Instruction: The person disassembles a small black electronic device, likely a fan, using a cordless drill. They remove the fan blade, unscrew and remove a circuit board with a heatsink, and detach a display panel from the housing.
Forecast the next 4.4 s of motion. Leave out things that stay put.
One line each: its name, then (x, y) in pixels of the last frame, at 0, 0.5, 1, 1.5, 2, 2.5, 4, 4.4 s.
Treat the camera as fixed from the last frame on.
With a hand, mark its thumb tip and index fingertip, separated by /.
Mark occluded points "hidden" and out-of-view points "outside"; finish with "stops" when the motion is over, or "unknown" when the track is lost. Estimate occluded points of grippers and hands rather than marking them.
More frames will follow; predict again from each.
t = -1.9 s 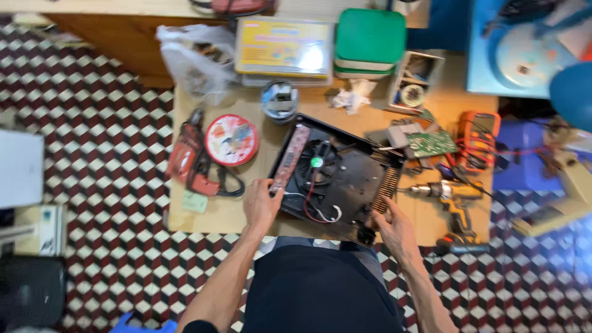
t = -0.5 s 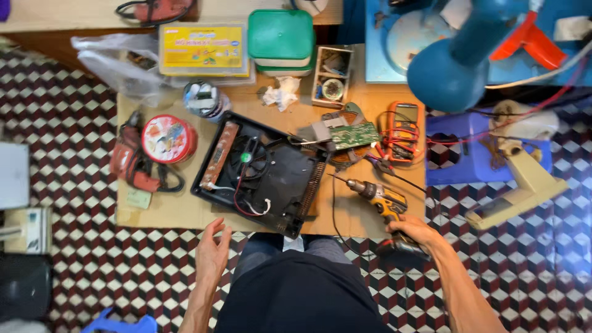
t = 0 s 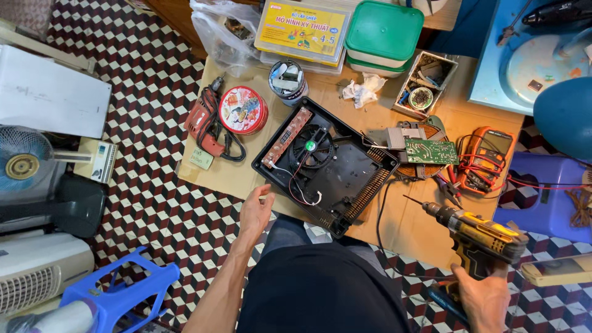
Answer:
yellow and black cordless drill: (478, 248) (409, 259) (295, 129) (294, 102) (294, 100) (297, 101) (284, 88) (277, 93)
black plastic housing with fan: (326, 168) (312, 163) (303, 159) (303, 162) (300, 158) (300, 158) (303, 159) (295, 164)
left hand: (272, 195)/(267, 185) (265, 148)/(264, 141) (287, 144)/(281, 132) (293, 147)/(285, 131) (291, 145)/(282, 131) (292, 146)/(283, 131) (294, 145)/(285, 131) (288, 158)/(278, 143)
right hand: (455, 265)/(486, 257) (393, 260)/(412, 242) (291, 144)/(306, 146) (289, 118)/(302, 124) (289, 117)/(301, 120) (291, 118)/(305, 122) (281, 110)/(294, 103) (272, 119)/(284, 108)

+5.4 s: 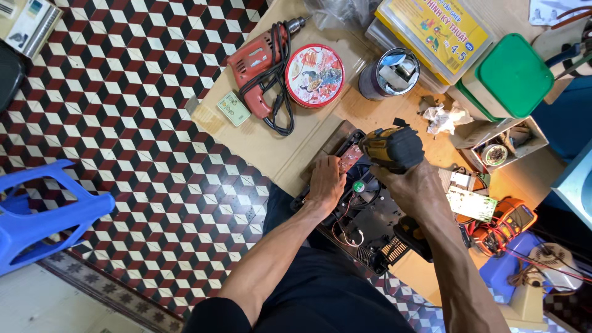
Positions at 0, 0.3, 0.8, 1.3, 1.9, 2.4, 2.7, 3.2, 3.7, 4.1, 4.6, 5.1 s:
yellow and black cordless drill: (393, 154) (399, 158) (402, 160) (414, 165) (418, 239) (349, 249) (338, 246) (332, 243) (316, 237) (301, 240) (329, 237) (346, 226)
black plastic housing with fan: (367, 205) (366, 208) (367, 200) (371, 195) (383, 202) (383, 202) (380, 199) (377, 198) (382, 196) (385, 198) (390, 195) (390, 192)
left hand: (345, 175)/(338, 160) (345, 176)/(336, 162) (348, 144)/(349, 134) (351, 142)/(352, 135) (316, 153)/(310, 151) (298, 200)/(299, 191) (303, 197)/(303, 187) (305, 195)/(302, 191) (304, 195)/(303, 191) (305, 193)/(305, 188) (305, 198)/(307, 196) (311, 194)/(313, 192)
right hand: (374, 171)/(379, 156) (374, 173)/(381, 162) (376, 170)/(385, 158) (386, 169)/(393, 163) (390, 242)/(395, 239) (331, 258)/(336, 247) (321, 256)/(327, 246) (318, 257)/(320, 242) (309, 252)/(329, 222) (299, 259)/(323, 224) (317, 246)/(342, 222) (326, 238)/(331, 225)

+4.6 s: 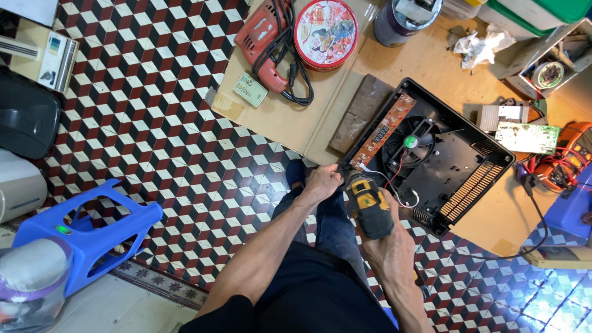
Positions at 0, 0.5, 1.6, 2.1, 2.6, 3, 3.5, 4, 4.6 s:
yellow and black cordless drill: (369, 207) (385, 194) (400, 198) (402, 203) (403, 200) (430, 203) (522, 223) (502, 248) (504, 265)
black plastic housing with fan: (428, 155) (429, 152) (428, 155) (426, 156) (423, 163) (423, 167) stops
left hand: (337, 176)/(338, 174) (342, 171)/(344, 169) (350, 165)/(352, 155) (349, 165)/(351, 160) (349, 162)/(347, 161) (359, 152)/(358, 147) (429, 76)/(423, 75) (421, 55)/(419, 52) (382, 154)/(379, 125)
right hand: (358, 219)/(380, 190) (366, 210)/(369, 196) (373, 210)/(385, 200) (374, 211)/(385, 203) (379, 208)/(389, 196) (403, 210)/(408, 201) (495, 213)/(495, 201) (475, 231)/(483, 222) (486, 251)/(487, 241)

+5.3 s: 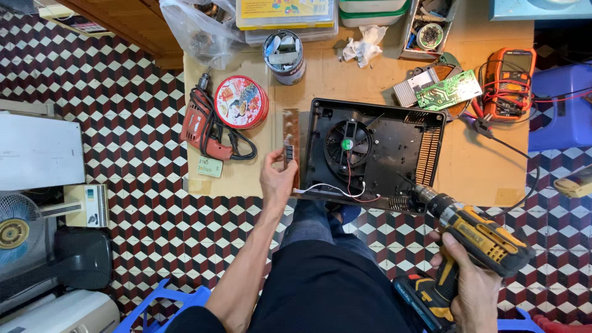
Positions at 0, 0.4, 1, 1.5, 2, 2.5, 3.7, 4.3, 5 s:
yellow and black cordless drill: (469, 245) (495, 246) (495, 233) (508, 197) (488, 182) (461, 171) (475, 165) stops
long narrow display circuit board with white cable: (290, 148) (268, 148) (283, 102) (410, 93) (430, 82) (465, 86) (482, 116) (485, 119) (447, 117)
left hand: (294, 164)/(284, 154) (271, 158)/(265, 146) (281, 122)/(287, 109) (395, 97)/(419, 94) (418, 89)/(437, 88) (448, 92)/(463, 99) (464, 115)/(470, 126) (467, 118)/(475, 131) (432, 115)/(458, 120)
right hand: (446, 236)/(452, 224) (484, 240)/(490, 227) (504, 229)/(500, 220) (521, 187)/(517, 179) (506, 163)/(494, 156) (478, 156)/(479, 169) (506, 111)/(498, 111) (508, 114)/(500, 116) (464, 108)/(460, 107)

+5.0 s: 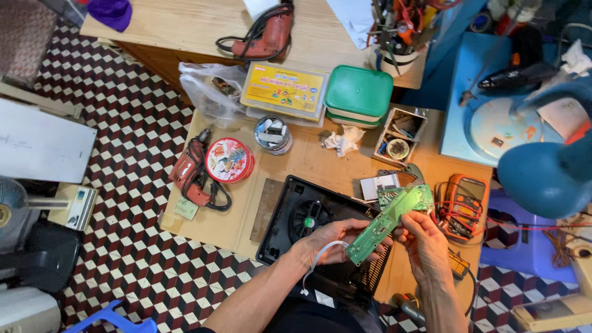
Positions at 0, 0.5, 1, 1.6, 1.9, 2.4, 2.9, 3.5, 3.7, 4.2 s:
long narrow display circuit board with white cable: (384, 225) (321, 217) (310, 196) (305, 174) (277, 175) (242, 195) (244, 200) (236, 215) (250, 211) (267, 223)
black plastic housing with fan: (327, 240) (327, 240) (327, 240) (327, 240) (327, 240) (342, 242) (338, 235) (333, 245) stops
left hand: (366, 221)/(389, 231) (310, 220)/(326, 221) (296, 201)/(315, 199) (291, 183)/(306, 175) (264, 188)/(279, 185) (234, 213)/(248, 202) (241, 216)/(249, 206) (236, 216)/(243, 209) (251, 226)/(251, 212) (273, 236)/(270, 229)
right hand: (409, 219)/(408, 217) (377, 210)/(371, 209) (358, 212)/(360, 194) (381, 213)/(381, 203) (403, 246)/(402, 240) (387, 267)/(394, 263) (331, 255)/(327, 251) (326, 285)/(321, 281) (349, 296)/(347, 293) (386, 287)/(397, 290)

